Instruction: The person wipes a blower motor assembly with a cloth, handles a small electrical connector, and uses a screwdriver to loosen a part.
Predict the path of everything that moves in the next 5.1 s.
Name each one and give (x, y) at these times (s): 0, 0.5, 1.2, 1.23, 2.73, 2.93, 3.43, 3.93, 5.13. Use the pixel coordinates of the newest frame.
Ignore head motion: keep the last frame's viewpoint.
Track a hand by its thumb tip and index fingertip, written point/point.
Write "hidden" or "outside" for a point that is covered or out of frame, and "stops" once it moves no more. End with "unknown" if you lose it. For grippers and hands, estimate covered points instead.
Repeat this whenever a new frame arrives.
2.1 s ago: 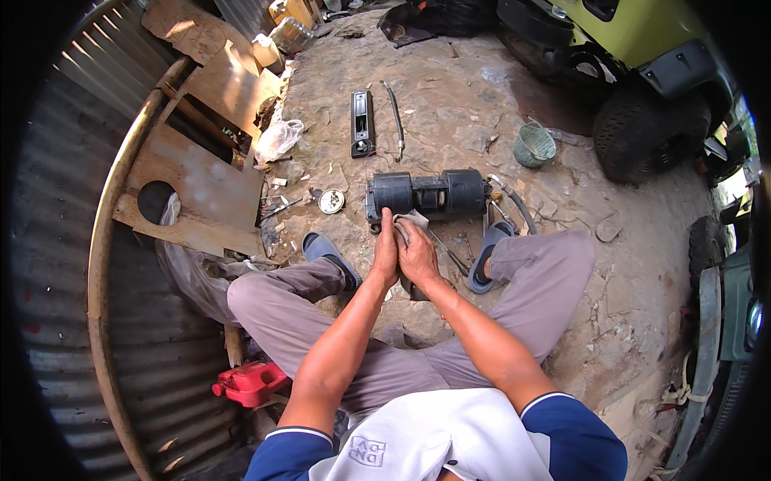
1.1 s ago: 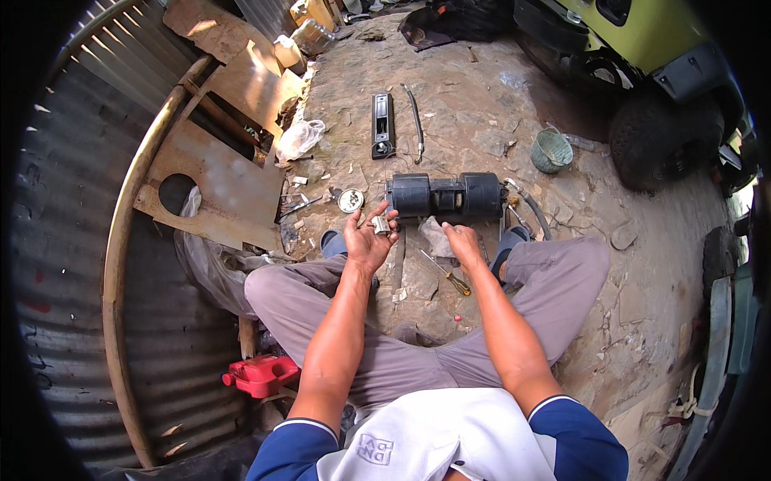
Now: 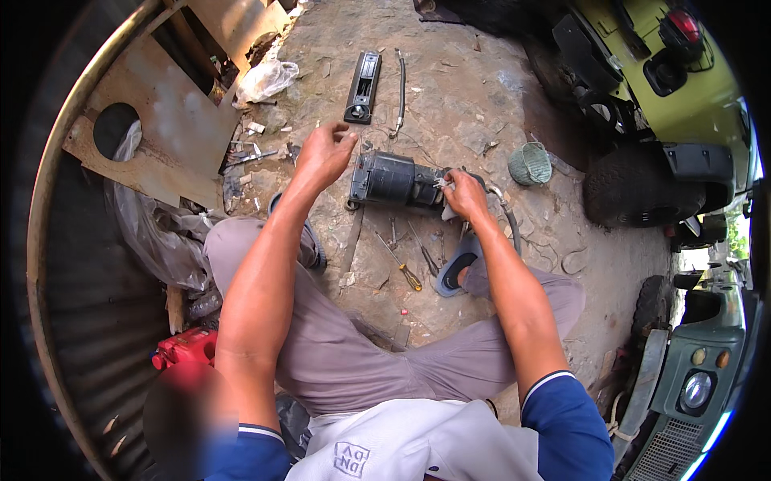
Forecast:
grey cloth rag: (449, 209) (441, 206) (441, 203) (441, 203) (460, 239) (465, 231) (460, 230) stops
silver metal bracket: (441, 183) (436, 183) (436, 181) (436, 182) (423, 179) (431, 176) (441, 174) hidden hidden
left hand: (361, 132)/(350, 122) (384, 150)/(380, 134) (385, 183)/(381, 171) (387, 184)/(384, 171) (418, 189)/(419, 167) (425, 187)/(425, 171) (424, 181)/(418, 171) stops
right hand: (445, 187)/(449, 177) (439, 187)/(442, 177) (440, 184)/(443, 181) (440, 184)/(442, 180) (455, 222)/(465, 220) (461, 205)/(485, 204) (454, 200)/(482, 201) stops

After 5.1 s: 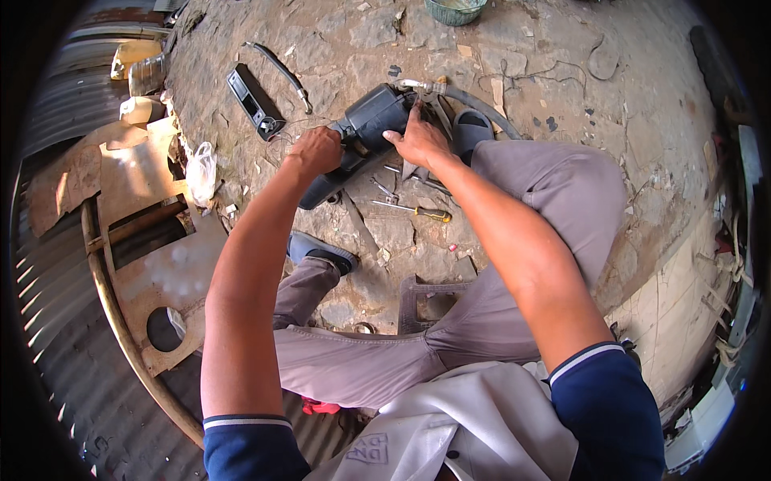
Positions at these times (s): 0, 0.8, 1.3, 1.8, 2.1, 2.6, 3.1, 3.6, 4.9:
black blower motor assembly: (352, 144) (344, 155) (342, 134) (342, 135) (340, 135) (343, 136) (339, 139) stops
grey cloth rag: (414, 170) (448, 152) (457, 141) (439, 135) stops
silver metal bracket: hidden (281, 184) (281, 184) (273, 162) (277, 160) (265, 127) (285, 153) (299, 144) (310, 131)
left hand: (339, 150)/(329, 147) (334, 191)/(304, 160) (325, 160)/(298, 128) (323, 151)/(298, 119) (324, 153)/(299, 121) (326, 154)/(299, 122) (326, 155)/(299, 125) stops
right hand: (386, 135)/(423, 103) (435, 126)/(445, 116) (447, 114)/(451, 103) (324, 111)/(325, 100) (330, 113)/(332, 103) (319, 80)/(325, 68) (330, 113)/(333, 103) (340, 115)/(346, 102) (339, 120)/(342, 105)

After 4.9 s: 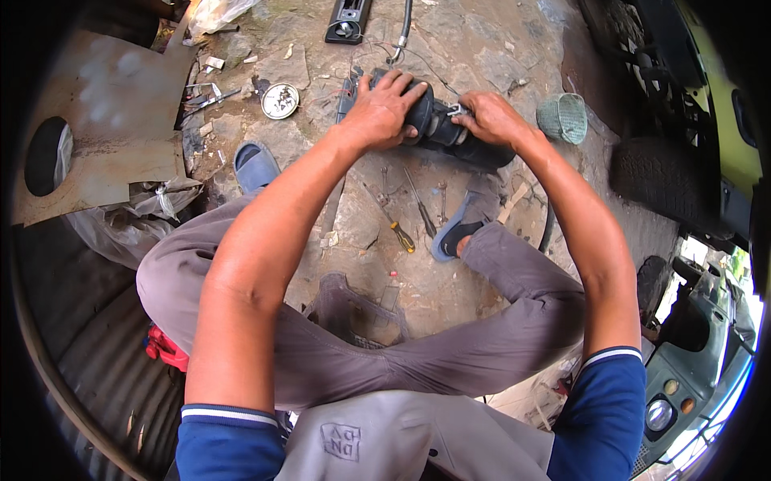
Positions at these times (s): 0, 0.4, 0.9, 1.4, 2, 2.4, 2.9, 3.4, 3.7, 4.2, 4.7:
black blower motor assembly: (438, 130) (439, 128) (439, 125) (435, 127) (432, 123) (430, 122) (426, 132) (420, 137) (419, 141) (426, 143) (415, 175)
silver metal bracket: (455, 111) (456, 109) (458, 112) (451, 117) (452, 109) (446, 107) (441, 120) (433, 142) (432, 157) (440, 161) (420, 210)
right hand: (456, 118)/(467, 110) (458, 117)/(468, 110) (458, 120)/(465, 112) (450, 127)/(458, 117) (464, 123)/(478, 102) (460, 127)/(476, 106) (466, 119)/(475, 101) (435, 154)/(442, 134) (436, 167)/(444, 159) (446, 176)/(447, 155) (483, 226)/(477, 169)

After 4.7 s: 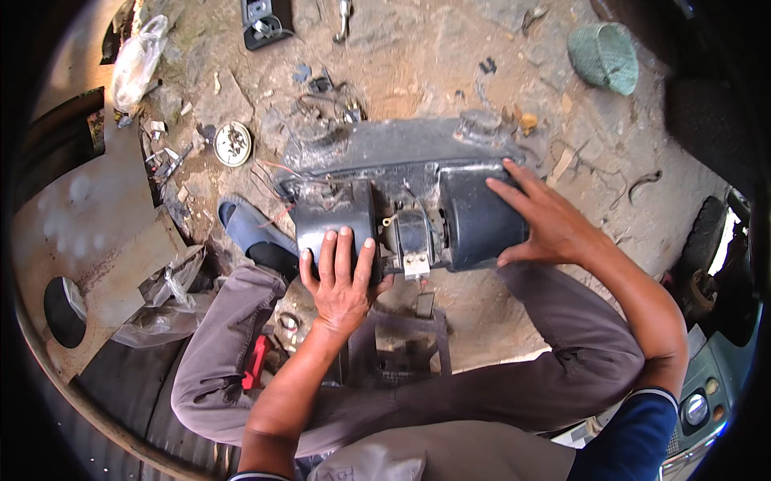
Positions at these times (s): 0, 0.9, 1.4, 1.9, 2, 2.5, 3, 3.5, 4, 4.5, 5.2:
black blower motor assembly: (407, 202) (405, 187) (408, 163) (408, 154) (411, 142) (392, 167) (402, 167) stops
silver metal bracket: (416, 262) (419, 239) (424, 187) (427, 178) (439, 160) (426, 197) (413, 205) stops
small metal bolt: hidden hidden hidden hidden hidden (276, 129) (257, 142) (355, 278) (408, 334) (381, 318) (390, 302)
left hand: (392, 274)/(367, 239) (398, 246)/(364, 196) (402, 205)/(360, 143) (405, 202)/(352, 140) (339, 180)/(298, 142) (282, 131)/(278, 128) (262, 138)/(261, 140) (337, 286)/(341, 272) (401, 339)/(402, 330) (378, 313)/(376, 306) (386, 298)/(392, 303)
right hand: (505, 264)/(491, 180) (520, 239)/(514, 151) (498, 211)/(503, 119) (494, 198)/(490, 115) (497, 198)/(497, 115) (494, 225)/(497, 128) (537, 212)/(557, 117) (375, 297)/(388, 289) (411, 336)/(415, 334) (390, 340)/(400, 335) (396, 316)/(403, 307)

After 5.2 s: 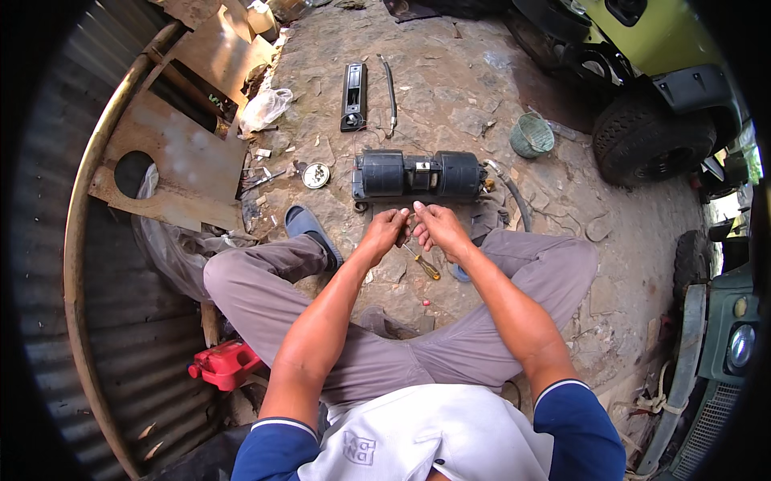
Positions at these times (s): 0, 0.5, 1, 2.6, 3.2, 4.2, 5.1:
small metal bolt: (411, 212) (417, 215) (426, 193) (414, 144) stops
left hand: (409, 209)/(410, 225) (410, 209)/(413, 217) (424, 195)/(429, 196) (409, 134)/(410, 138) (411, 135)/(412, 138) stops
right hand: (414, 212)/(418, 220) (422, 209)/(424, 212) (430, 193)/(429, 193) (416, 155)/(416, 153) stops

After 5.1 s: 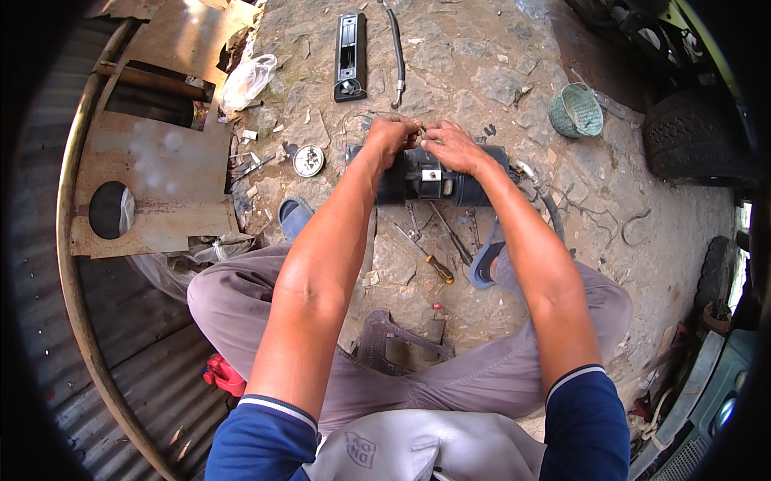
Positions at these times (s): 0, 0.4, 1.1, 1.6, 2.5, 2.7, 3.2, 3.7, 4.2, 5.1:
silver metal bracket: (431, 174) (431, 174) (431, 174) (431, 174) (431, 174) (431, 174) (431, 174) (433, 174) (433, 177) (433, 232)
small metal bolt: (420, 132) (423, 134) (424, 130) (425, 132) hidden hidden (432, 159) (436, 173) (436, 174) (439, 219)
left hand: (421, 123)/(419, 126) (421, 128)/(425, 131) (424, 128)/(418, 125) (420, 133)/(420, 130) (434, 207)/(437, 201) (438, 205)/(441, 203) (442, 207)/(444, 206) (440, 208)/(440, 203) (439, 209)/(438, 207) (434, 255)/(436, 249)
right hand: (425, 146)/(423, 141) (426, 142)/(425, 138) (428, 134)/(427, 134) (428, 137)/(429, 137) (431, 162)/(436, 161) (435, 166)/(439, 164) (434, 156)/(437, 155) (439, 166)/(451, 167) (440, 169)/(449, 167) (442, 215)/(449, 214)

